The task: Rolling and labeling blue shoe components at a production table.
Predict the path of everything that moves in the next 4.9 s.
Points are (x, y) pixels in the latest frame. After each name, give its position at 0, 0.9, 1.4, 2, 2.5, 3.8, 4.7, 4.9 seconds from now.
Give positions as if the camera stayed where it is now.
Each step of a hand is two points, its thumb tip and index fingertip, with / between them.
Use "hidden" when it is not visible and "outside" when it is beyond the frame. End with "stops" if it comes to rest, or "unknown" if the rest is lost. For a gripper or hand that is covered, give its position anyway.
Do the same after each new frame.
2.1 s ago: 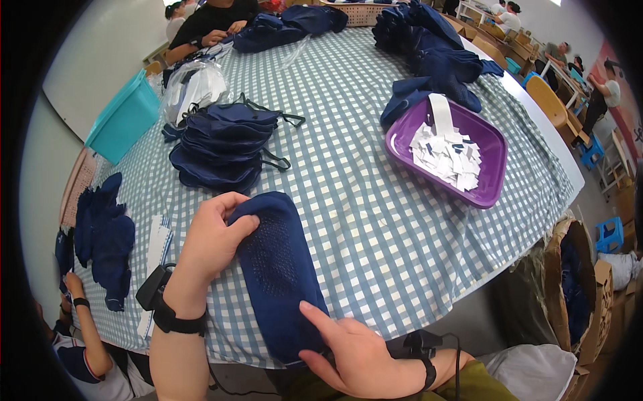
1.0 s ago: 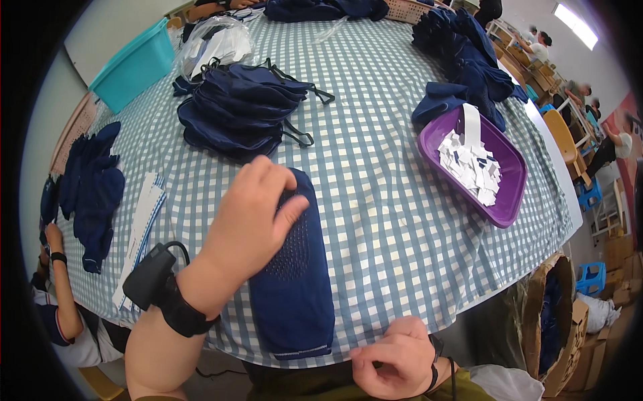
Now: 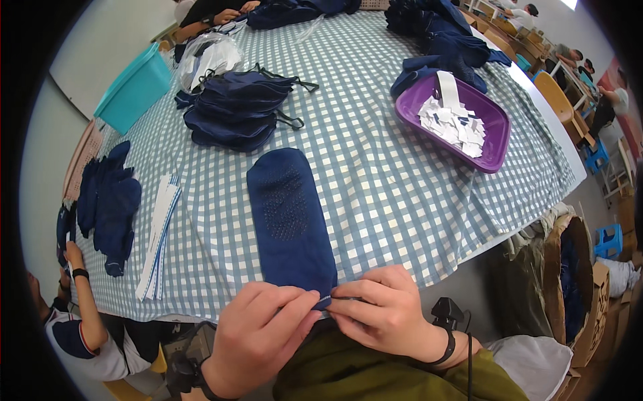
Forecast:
navy blue sock with grip dots: (292, 229) (287, 230) (285, 234) (276, 234) (287, 215) (295, 215) stops
left hand: (313, 314)/(314, 298) (299, 316)/(303, 303) (254, 314)/(249, 308) (281, 155)/(278, 152) (274, 162)/(271, 146) (279, 156)/(270, 155) (264, 153)/(253, 153) (278, 170)/(256, 164)
right hand: (337, 313)/(333, 302) (338, 311)/(333, 307) (336, 311)/(333, 307) (296, 305)/(295, 300) (290, 308)/(298, 306) (288, 314)/(307, 315) (293, 317)/(289, 310) (295, 318)/(292, 312)

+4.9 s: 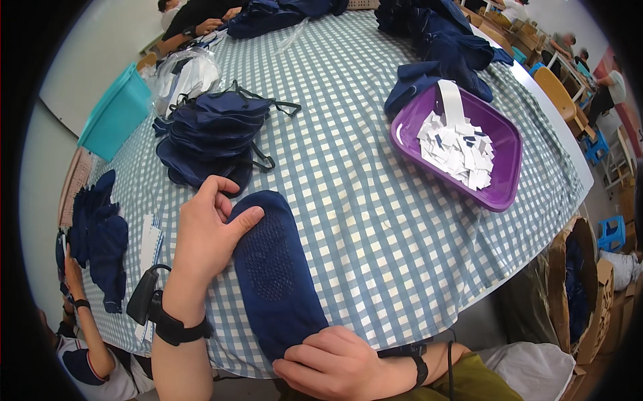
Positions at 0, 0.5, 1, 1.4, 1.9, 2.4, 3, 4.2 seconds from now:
navy blue sock with grip dots: (278, 276) (267, 270) (286, 278) (291, 292) (267, 268) (264, 280) (262, 281) (252, 289)
left hand: (260, 212)/(236, 204) (240, 190)/(235, 187) (279, 229)/(269, 207) (290, 254)/(278, 204) (278, 319)/(273, 281) (286, 359)/(281, 349) (276, 355)/(280, 346) (288, 372)/(281, 364)
right hand: (288, 373)/(284, 372) (286, 380)/(278, 377) (336, 357)/(326, 350) (332, 349)/(320, 335) (345, 348)/(335, 342) (324, 348)/(315, 346) (321, 354)/(310, 344) (309, 350)/(306, 344)

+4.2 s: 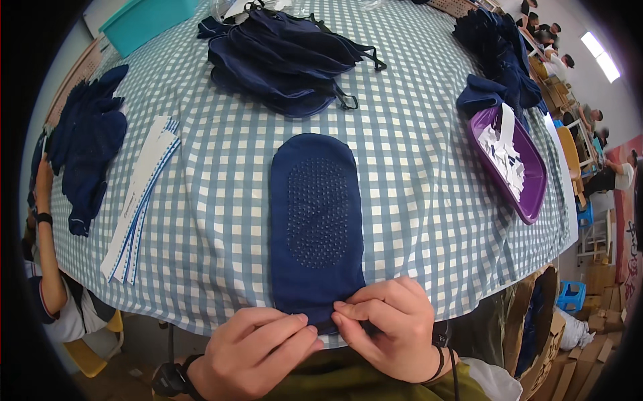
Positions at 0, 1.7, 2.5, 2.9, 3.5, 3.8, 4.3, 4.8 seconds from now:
navy blue sock with grip dots: (316, 233) (318, 238) (303, 249) (308, 268) (306, 265) (306, 255) (295, 281) (297, 271)
left hand: (312, 341)/(314, 331) (296, 314)/(299, 308) (291, 336)/(300, 320) (283, 328)/(296, 313) (283, 344)/(293, 328) (293, 328)/(302, 307) (273, 325)/(288, 309) (279, 324)/(290, 314)
right hand: (338, 316)/(343, 310) (330, 323)/(334, 308) (325, 309)/(327, 303) (315, 333)/(318, 318) (327, 306)/(326, 300) (322, 319)/(324, 307) (309, 338)/(311, 321) (317, 292)/(327, 293)

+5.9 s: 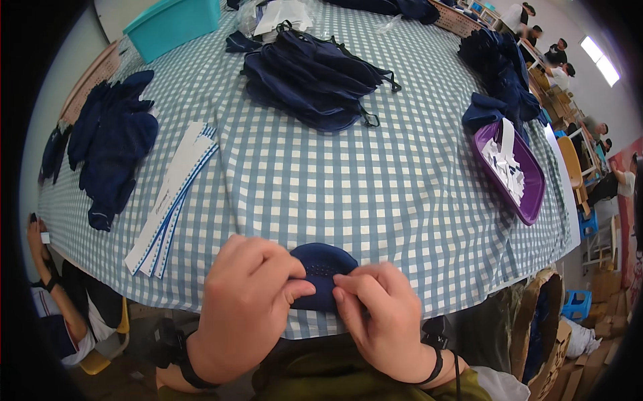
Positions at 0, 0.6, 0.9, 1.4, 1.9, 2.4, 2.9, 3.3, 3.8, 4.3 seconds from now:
navy blue sock with grip dots: (321, 278) (319, 265) (313, 284) (343, 281) (337, 258) (328, 241) (367, 281) (389, 334) (351, 352) (324, 387)
left hand: (298, 290)/(298, 278) (306, 294)/(315, 279) (302, 314)/(314, 302) (307, 299)/(324, 273) (301, 249)/(312, 229) (298, 330)/(309, 314) (285, 336)/(296, 339) (332, 387)/(306, 336) (382, 386)/(321, 358) outside/(289, 360)
right hand: (331, 295)/(337, 284) (338, 268)/(350, 272) (335, 289)/(349, 291) (366, 321)/(343, 302) (350, 297)/(330, 258) (342, 261)/(334, 225) (364, 304)/(362, 251) (414, 344)/(374, 301) (355, 357)/(342, 339) outside/(320, 355)

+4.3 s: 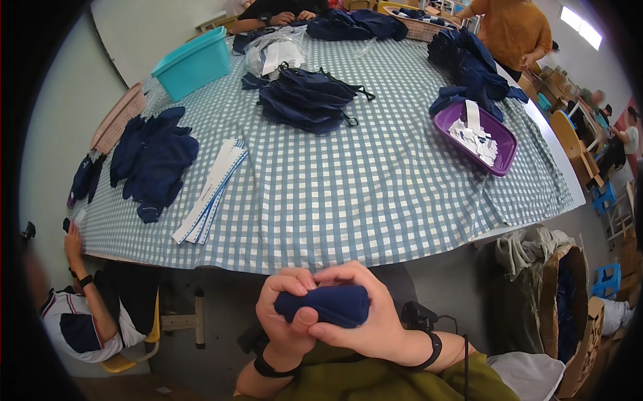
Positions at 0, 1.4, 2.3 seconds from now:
navy blue sock with grip dots: (325, 305) (386, 294) (387, 296)
left hand: (306, 312)/(298, 284) (238, 268)/(271, 269) (261, 111)/(252, 119)
right hand: (311, 324)/(320, 273) (377, 312)/(364, 277) (387, 305)/(372, 277)

